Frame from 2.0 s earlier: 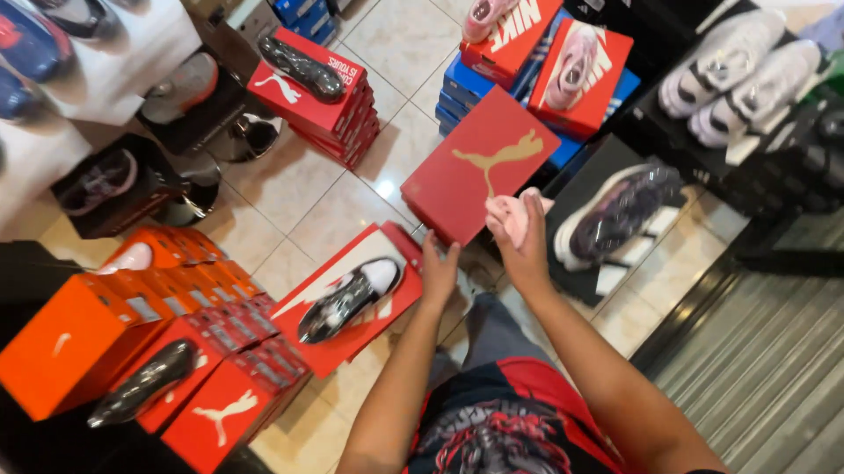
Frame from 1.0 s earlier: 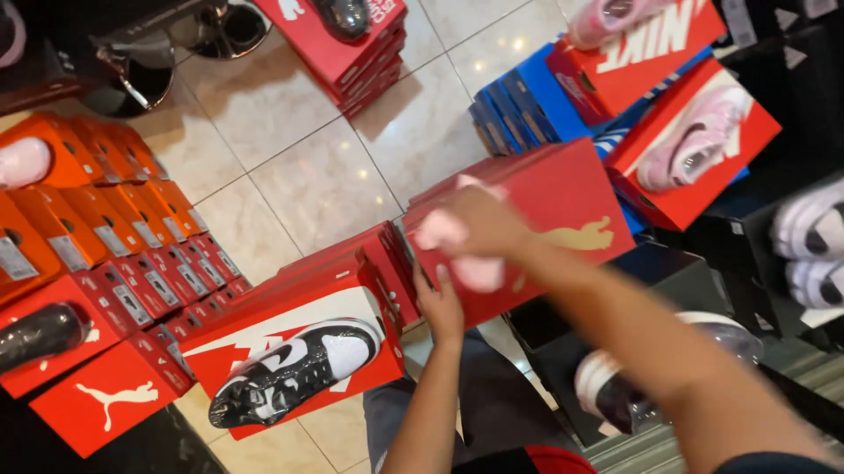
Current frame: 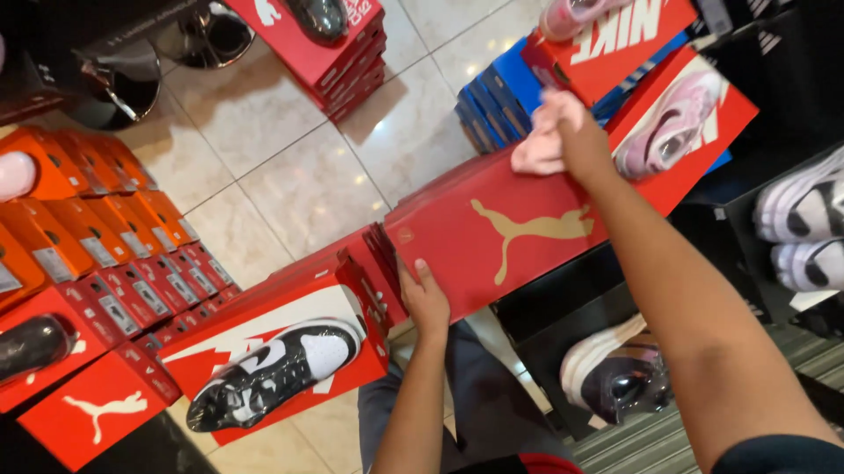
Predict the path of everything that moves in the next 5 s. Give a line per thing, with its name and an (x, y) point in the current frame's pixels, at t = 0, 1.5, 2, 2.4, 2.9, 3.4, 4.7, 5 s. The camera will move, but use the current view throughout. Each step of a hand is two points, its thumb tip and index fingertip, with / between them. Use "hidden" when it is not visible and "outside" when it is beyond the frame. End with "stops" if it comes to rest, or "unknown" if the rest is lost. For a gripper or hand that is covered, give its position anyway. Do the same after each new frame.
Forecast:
pink cleaning cloth: (543, 137) (473, 261) (405, 274) (436, 315) (397, 277) (471, 367) (652, 301) (473, 333)
red Puma shoebox with gold logo: (501, 232) (501, 232) (501, 232) (501, 232) (505, 237) (542, 283) (544, 283) (555, 283)
left hand: (418, 261)/(401, 252) (420, 283)/(387, 263) (397, 257)/(396, 239) (422, 300)/(421, 284) (433, 281)/(399, 266) (467, 385)/(484, 357) (625, 326)/(643, 327) (451, 320)/(465, 308)
right hand: (546, 119)/(545, 116) (474, 297)/(487, 250) (482, 251)/(519, 201) (480, 250)/(518, 201) (528, 255)/(575, 209) (654, 298)/(713, 284) (672, 312)/(701, 296) (653, 303)/(707, 281)

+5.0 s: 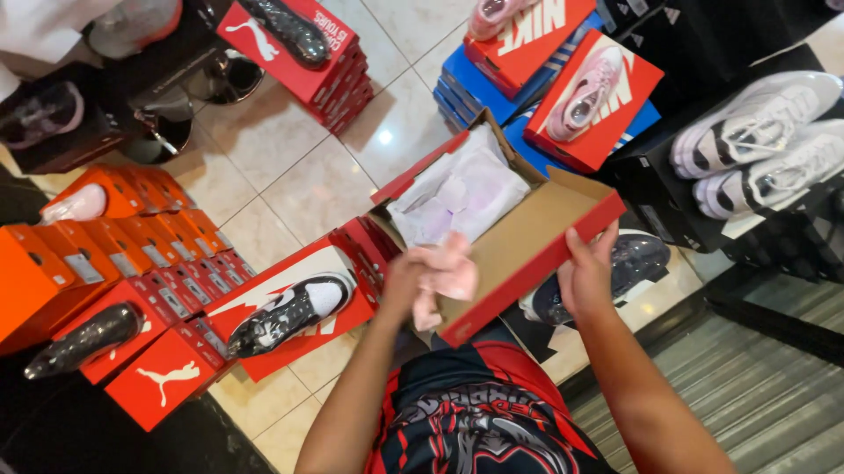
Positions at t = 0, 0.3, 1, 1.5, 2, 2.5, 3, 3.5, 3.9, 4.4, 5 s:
pink cleaning cloth: (443, 276) (369, 257) (417, 263) (344, 391) outside outside (276, 427) (270, 399) (259, 409) (357, 459) (412, 193)
red Puma shoebox with gold logo: (494, 224) (472, 196) (451, 189) (436, 280) outside outside (285, 383) (281, 367) (268, 370) (268, 370) hidden
left hand: (424, 267)/(435, 257) (347, 260)/(349, 244) (417, 234)/(408, 248) (334, 353)/(335, 349) outside outside (273, 407)/(270, 405) (266, 386)/(255, 388) (253, 406)/(251, 406) outside/(332, 452) (404, 239)/(392, 234)
right hand: (571, 230)/(614, 208) (521, 162)/(570, 143) (494, 178)/(510, 162) (551, 256)/(545, 210) outside/(405, 431) (323, 456)/(323, 429) (319, 359)/(319, 345) (308, 348)/(306, 343) (333, 348)/(333, 341) (369, 435)/(374, 411) (413, 202)/(437, 164)

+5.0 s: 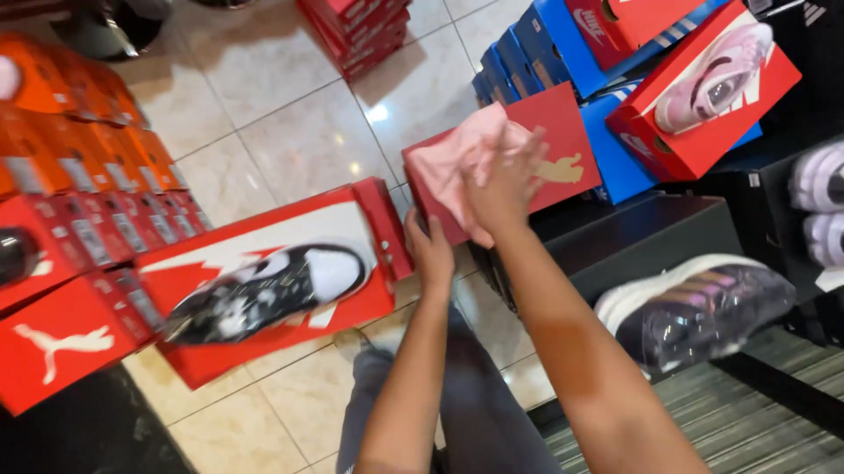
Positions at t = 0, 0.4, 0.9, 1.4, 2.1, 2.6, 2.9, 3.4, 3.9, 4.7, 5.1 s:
pink cleaning cloth: (462, 161) (465, 152) (432, 177) (408, 181) (425, 162) (538, 119) (562, 163) (519, 196) (470, 225) (426, 179) (449, 202)
left hand: (437, 219)/(419, 209) (430, 205)/(414, 196) (428, 216)/(411, 205) (429, 218)/(414, 207) (428, 222)/(414, 213) (422, 211)/(407, 203) (422, 212)/(407, 204) (425, 211)/(411, 201) (497, 255)/(466, 220) (411, 187)/(399, 189) (445, 236)/(437, 223)
right hand: (462, 173)/(504, 129) (475, 170)/(489, 126) (427, 167)/(433, 148) (405, 172)/(402, 159) (436, 171)/(434, 156) (554, 106)/(564, 94) (577, 145)/(577, 154) (528, 196)/(509, 217) (486, 223)/(487, 244) (508, 199)/(503, 130) (496, 145)/(491, 110)

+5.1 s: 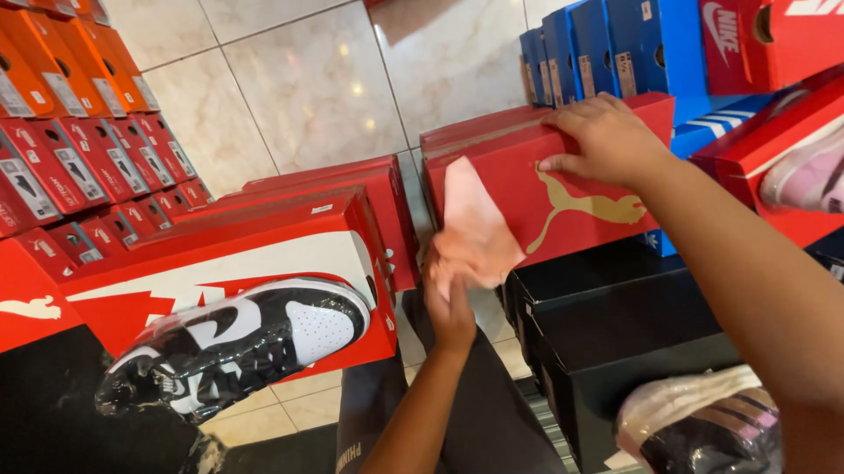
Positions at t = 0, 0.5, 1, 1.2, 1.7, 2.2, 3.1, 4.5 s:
pink cleaning cloth: (472, 234) (572, 295) (587, 266) (505, 356) (533, 301) (637, 243) (702, 243) outside
red Puma shoebox with gold logo: (547, 182) (603, 255) (582, 257) (583, 256) (590, 253) (543, 188) (585, 215) outside
left hand: (459, 277)/(452, 256) (556, 364)/(554, 335) (480, 324)/(465, 295) (478, 324)/(462, 290) (458, 311)/(456, 280) (449, 227)/(439, 240) (472, 252)/(446, 221) outside
right hand: (542, 169)/(546, 121) (590, 424)/(597, 298) (592, 292)/(596, 267) (546, 364)/(520, 349) (579, 304)/(550, 298) (630, 199)/(642, 191) (687, 189)/(676, 195) outside/(251, 466)

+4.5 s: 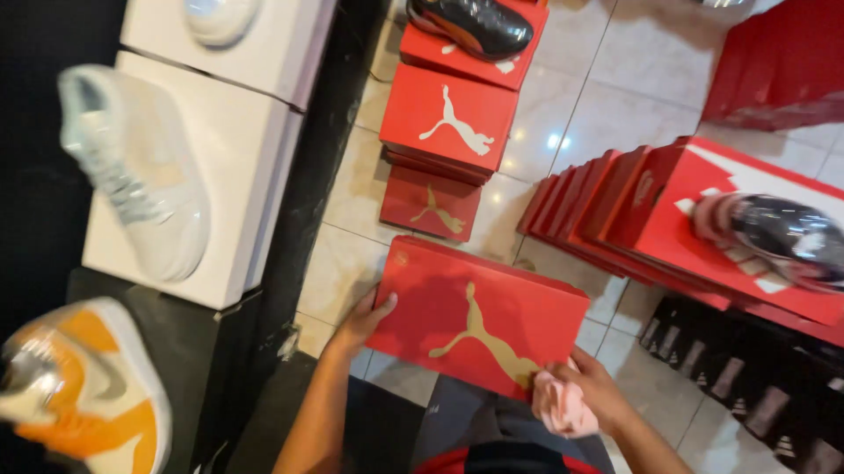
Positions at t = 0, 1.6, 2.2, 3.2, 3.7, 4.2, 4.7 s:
pink cleaning cloth: (563, 402) (522, 358) (794, 455) outside (826, 270) (770, 223) (826, 258)
red Puma shoebox with gold logo: (477, 320) (433, 208) (433, 208) hidden hidden hidden hidden
left hand: (393, 298)/(397, 285) (535, 359)/(539, 347) (760, 467)/(800, 430) (749, 276)/(712, 251) (756, 278)/(723, 252) (753, 281)/(714, 259) (750, 282)/(715, 261)
right hand: (558, 369)/(548, 354) (535, 347)/(533, 329) (801, 464)/(810, 440) (833, 267)/outside (800, 281)/(813, 257) (776, 215)/(766, 231) (820, 252)/(826, 264)

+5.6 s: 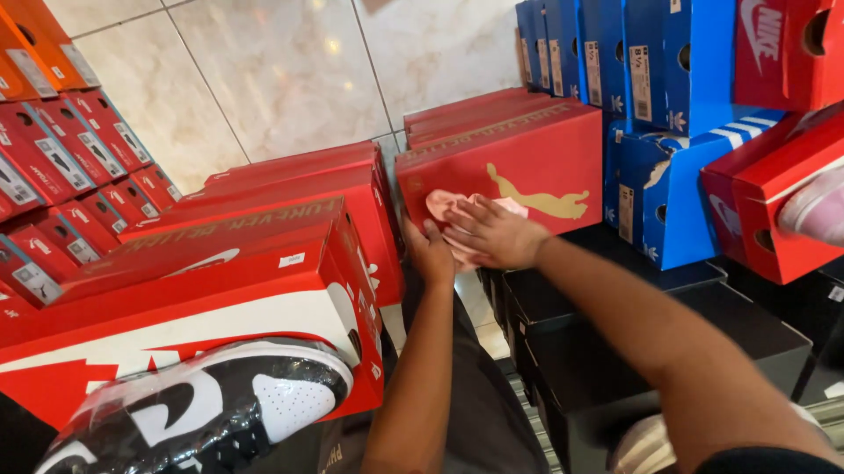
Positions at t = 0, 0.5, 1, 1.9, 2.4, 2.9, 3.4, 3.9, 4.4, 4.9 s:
pink cleaning cloth: (464, 221) (583, 120) (578, 200) (440, 211) (415, 189) (427, 229) (518, 296) (538, 294) (520, 310) (506, 295)
red Puma shoebox with gold logo: (504, 182) (504, 182) (504, 182) (504, 182) (504, 182) (515, 181) (511, 211) (541, 238) stops
left hand: (431, 219)/(406, 208) (428, 215)/(406, 202) (430, 196)/(406, 186) (433, 216)/(411, 200) (407, 206)/(404, 193) (420, 247)/(418, 230) (493, 314)/(486, 285) (505, 324)/(498, 285) (462, 317)/(430, 285) (436, 296)/(432, 272)
right hand: (465, 256)/(445, 231) (591, 109)/(607, 110) (594, 196)/(590, 204) (499, 227)/(509, 145) (530, 232)/(512, 159) (508, 173)/(513, 124) (584, 280)/(597, 273) (567, 298)/(544, 272) (531, 302)/(496, 288) (521, 294)/(506, 284)

